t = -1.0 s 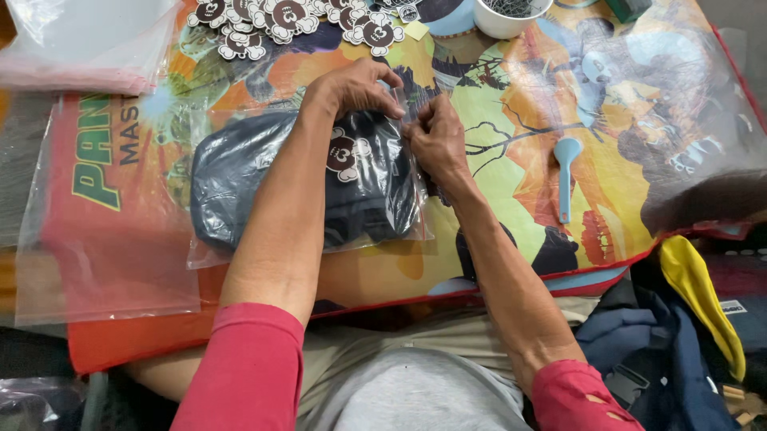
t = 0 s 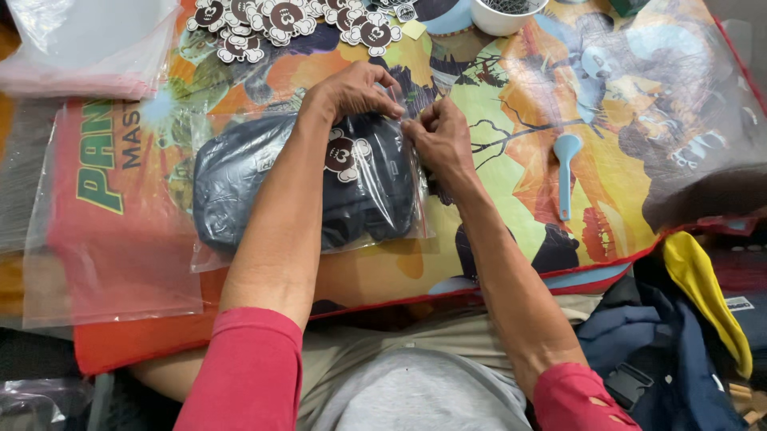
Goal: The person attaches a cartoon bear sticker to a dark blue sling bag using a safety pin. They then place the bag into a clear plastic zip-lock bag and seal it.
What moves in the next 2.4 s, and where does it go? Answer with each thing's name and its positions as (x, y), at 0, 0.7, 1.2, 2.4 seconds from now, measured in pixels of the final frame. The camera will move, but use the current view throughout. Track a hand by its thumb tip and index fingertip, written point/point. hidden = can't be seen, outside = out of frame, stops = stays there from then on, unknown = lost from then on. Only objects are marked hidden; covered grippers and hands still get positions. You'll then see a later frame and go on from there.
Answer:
left hand: (399, 117)/(400, 97) (404, 128)/(408, 90) (401, 117)/(406, 96) (394, 99)/(395, 93)
right hand: (405, 123)/(421, 120) (407, 127)/(421, 121) (408, 125)/(423, 126) (403, 114)/(403, 114)

